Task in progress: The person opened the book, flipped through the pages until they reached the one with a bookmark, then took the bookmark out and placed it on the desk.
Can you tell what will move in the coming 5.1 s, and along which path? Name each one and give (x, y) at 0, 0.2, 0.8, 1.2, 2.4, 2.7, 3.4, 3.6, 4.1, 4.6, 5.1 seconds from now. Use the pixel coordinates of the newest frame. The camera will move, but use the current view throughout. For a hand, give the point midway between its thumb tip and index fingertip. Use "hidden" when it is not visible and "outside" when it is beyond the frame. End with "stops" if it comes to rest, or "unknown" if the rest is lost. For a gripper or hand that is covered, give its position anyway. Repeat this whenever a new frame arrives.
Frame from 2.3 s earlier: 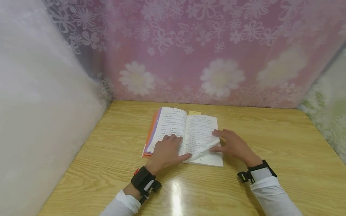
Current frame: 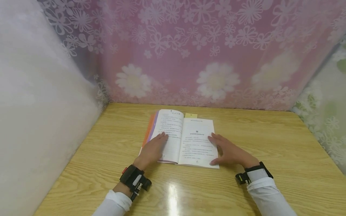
left hand: (166, 141) (167, 142) (190, 149) (189, 146) (162, 139) (167, 141) (168, 146) (168, 146) (181, 146) (187, 147) (180, 143)
right hand: (212, 149) (211, 149) (208, 141) (205, 136) unknown

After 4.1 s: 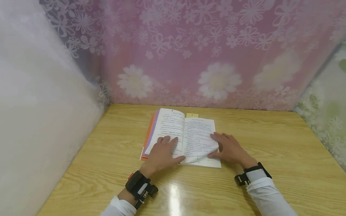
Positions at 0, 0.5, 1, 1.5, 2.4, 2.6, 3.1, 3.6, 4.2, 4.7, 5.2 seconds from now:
left hand: (183, 147) (189, 147) (182, 144) (166, 140) (167, 142) (169, 145) (173, 146) (187, 148) (190, 148) (186, 146) (182, 144)
right hand: (212, 145) (211, 138) (214, 144) (214, 147) (214, 151) (213, 150) (211, 149) (210, 145) stops

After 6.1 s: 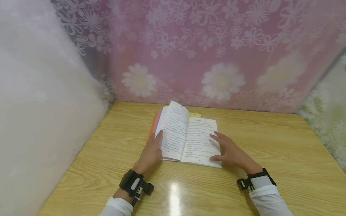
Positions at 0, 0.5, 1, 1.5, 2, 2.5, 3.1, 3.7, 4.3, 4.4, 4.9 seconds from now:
left hand: (162, 139) (168, 141) (171, 146) (174, 145) (187, 151) (190, 150) (185, 150) (177, 139) (164, 134) (165, 136) (169, 141)
right hand: (212, 147) (214, 148) (214, 148) (213, 149) (213, 143) (212, 141) (212, 139) (213, 139) (215, 142) stops

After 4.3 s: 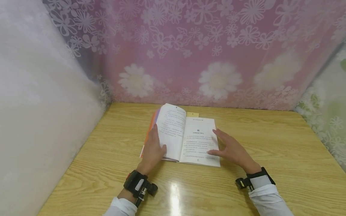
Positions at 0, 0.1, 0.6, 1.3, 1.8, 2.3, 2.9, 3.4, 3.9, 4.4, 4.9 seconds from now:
left hand: (162, 135) (162, 137) (167, 141) (171, 142) (176, 141) (179, 142) (191, 147) (190, 146) (184, 141) (169, 135) (167, 138)
right hand: (213, 141) (213, 142) (213, 144) (211, 147) (210, 146) (211, 147) (209, 141) (207, 138) (211, 135) (211, 140) (212, 144)

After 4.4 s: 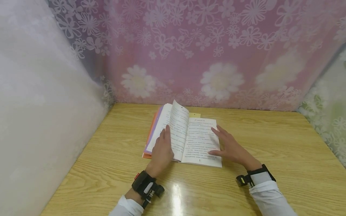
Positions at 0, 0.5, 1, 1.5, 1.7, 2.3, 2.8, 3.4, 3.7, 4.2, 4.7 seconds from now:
left hand: (171, 136) (169, 138) (176, 144) (174, 144) (174, 145) (192, 149) (190, 148) (178, 138) (167, 137) (165, 139) (172, 142)
right hand: (213, 140) (214, 144) (215, 147) (213, 147) (213, 145) (212, 142) (211, 139) (216, 138) (217, 141) (216, 143) (215, 148)

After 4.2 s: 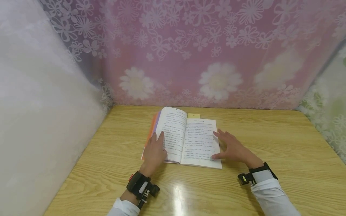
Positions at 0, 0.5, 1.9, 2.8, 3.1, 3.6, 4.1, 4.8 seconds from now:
left hand: (164, 141) (172, 144) (192, 150) (177, 141) (168, 138) (167, 141) (172, 143) (175, 145)

